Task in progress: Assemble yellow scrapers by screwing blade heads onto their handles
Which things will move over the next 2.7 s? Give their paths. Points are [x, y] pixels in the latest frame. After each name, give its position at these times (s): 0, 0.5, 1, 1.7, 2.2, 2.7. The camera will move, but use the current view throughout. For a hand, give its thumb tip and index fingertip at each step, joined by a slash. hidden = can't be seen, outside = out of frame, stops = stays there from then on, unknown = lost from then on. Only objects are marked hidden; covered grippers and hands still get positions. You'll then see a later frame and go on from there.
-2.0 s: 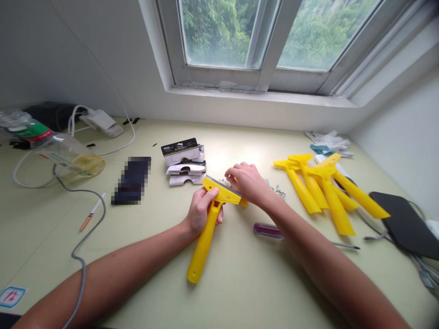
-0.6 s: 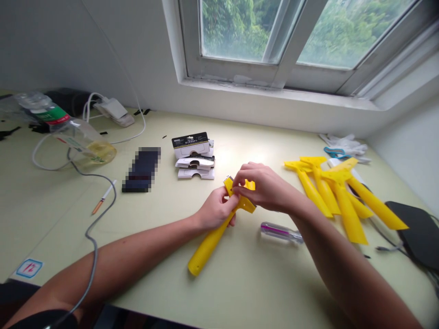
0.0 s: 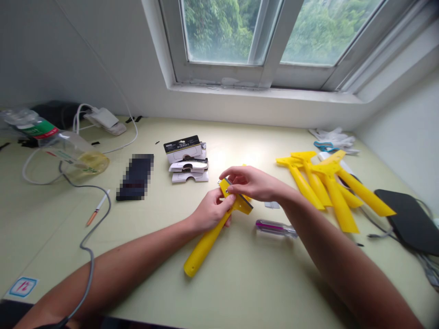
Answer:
yellow scraper with blade: [215, 232] [236, 193] [229, 189] [210, 199] [210, 206] [210, 205]
left hand: [239, 195]/[236, 202] [237, 204]/[243, 181] [227, 198]/[239, 190] [230, 177]/[224, 167] [229, 183]/[230, 170] [230, 185]/[233, 179]
right hand: [229, 188]/[220, 182] [240, 178]/[232, 165] [270, 170]/[263, 169] [280, 182]/[280, 184] [250, 176]/[246, 177] [239, 177]/[237, 179]

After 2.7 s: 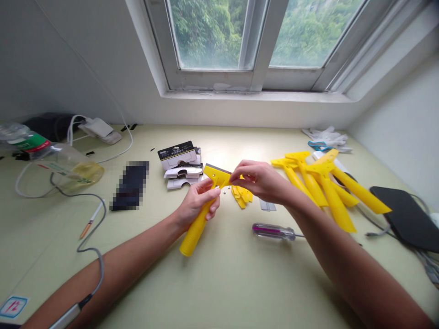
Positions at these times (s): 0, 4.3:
screwdriver with clear purple handle: [286, 234] [301, 167]
left hand: [223, 191]/[227, 183] [220, 192]/[214, 181]
right hand: [233, 182]/[231, 184] [323, 175]/[327, 128]

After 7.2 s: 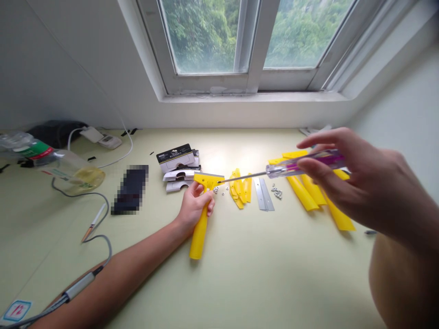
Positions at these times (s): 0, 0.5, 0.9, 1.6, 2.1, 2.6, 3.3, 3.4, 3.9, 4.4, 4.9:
yellow scraper with blade: [202, 217] [201, 216] [201, 214] [203, 214] [200, 213] [201, 215] [198, 215] [198, 215] [197, 213] [199, 200] [210, 203]
screwdriver with clear purple handle: [284, 170] [279, 170] [275, 164] [279, 167] [270, 169] [265, 215] [258, 265] stops
left hand: [217, 191]/[210, 183] [215, 190]/[209, 184] [215, 190]/[209, 184] [215, 190]/[209, 184] [214, 189]/[209, 183] [211, 194]/[207, 184] [206, 191]/[201, 184] [205, 191]/[201, 184] [195, 185]/[199, 182] [214, 181]/[208, 166] [234, 190]/[216, 163]
right hand: [301, 165]/[299, 145] [297, 168]/[294, 143] [293, 167]/[292, 143] [295, 169]/[293, 143] [288, 171]/[289, 150] unknown

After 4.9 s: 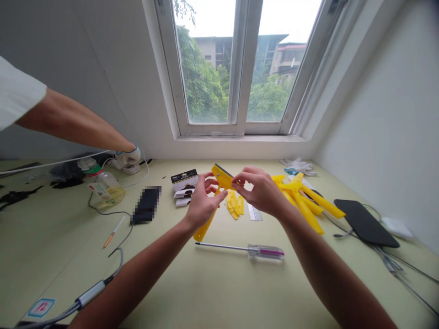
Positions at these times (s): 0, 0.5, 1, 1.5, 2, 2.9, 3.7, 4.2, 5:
yellow scraper with blade: [213, 201] [213, 201] [215, 195] [215, 190] [215, 188] [214, 205] [217, 210] [216, 212] [201, 195]
left hand: [228, 191]/[217, 176] [227, 191]/[217, 176] [226, 194]/[221, 173] [216, 194]/[229, 184] [218, 191]/[228, 180] [225, 193]/[229, 178] [229, 204]/[233, 188] [233, 202]/[235, 193] [210, 181]/[205, 173]
right hand: [234, 185]/[234, 186] [235, 187]/[237, 187] [231, 187]/[230, 183] [252, 189]/[248, 190] [259, 201]/[260, 198] [237, 183]/[234, 183] [234, 189]/[234, 184] [236, 191]/[231, 186] [275, 263]/[268, 254]

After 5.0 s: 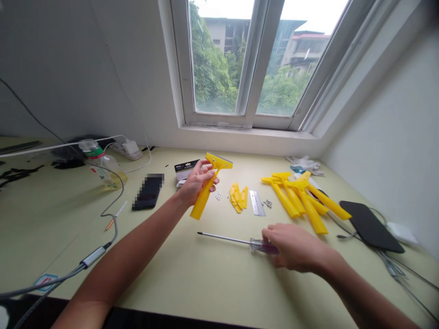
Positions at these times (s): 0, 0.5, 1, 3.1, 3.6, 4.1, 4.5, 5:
yellow scraper with blade: [207, 186] [208, 185] [216, 193] [207, 185] [210, 188] [210, 189] [206, 187] [205, 186]
screwdriver with clear purple handle: [250, 243] [316, 196] [330, 162] [284, 160] [291, 161] [282, 158] [276, 157] [272, 159]
left hand: [218, 172]/[213, 164] [220, 172]/[214, 164] [231, 181]/[224, 169] [220, 170]/[211, 163] [223, 173]/[215, 165] [223, 173]/[214, 166] [220, 172]/[211, 166] [218, 171]/[210, 165]
right hand: [278, 259]/[271, 249] [325, 166]/[313, 168] [403, 147]/[378, 146] [303, 163]/[306, 144] [305, 161]/[314, 140] unknown

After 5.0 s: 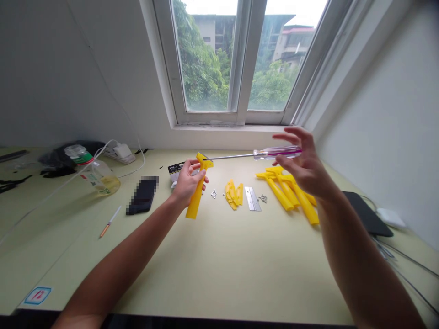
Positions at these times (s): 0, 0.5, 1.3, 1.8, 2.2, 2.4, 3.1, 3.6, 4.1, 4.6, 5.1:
yellow scraper with blade: [198, 186] [198, 186] [199, 187] [199, 190] [197, 185] [191, 180] [202, 186] [245, 186] [254, 189] [251, 194] [301, 148]
screwdriver with clear purple handle: [259, 154] [261, 153] [262, 155] [263, 159] [265, 156] [275, 166] [227, 237] stops
black and white cardboard blade sleeve: [176, 171] [176, 171] [176, 171] [176, 171] [176, 171] [176, 171] [176, 171] [176, 171] [176, 171] [183, 169] [215, 172]
left hand: [210, 170]/[202, 164] [210, 171]/[202, 165] [210, 172]/[203, 165] [211, 174]/[204, 168] [207, 171]/[201, 163] [200, 166]/[195, 157] [213, 174]/[214, 162] [234, 197]/[239, 176] [230, 199]/[233, 197] [180, 173]/[178, 168] [206, 177]/[211, 179]
right hand: [277, 155]/[283, 135] [276, 157]/[281, 135] [276, 160]/[278, 138] [274, 160]/[277, 156] [277, 161]/[279, 154] [286, 167]/[286, 158] [229, 202]/[224, 191] [232, 174]/[234, 179] [243, 172]/[243, 176] [236, 176]/[237, 181] [323, 133]/[324, 127]

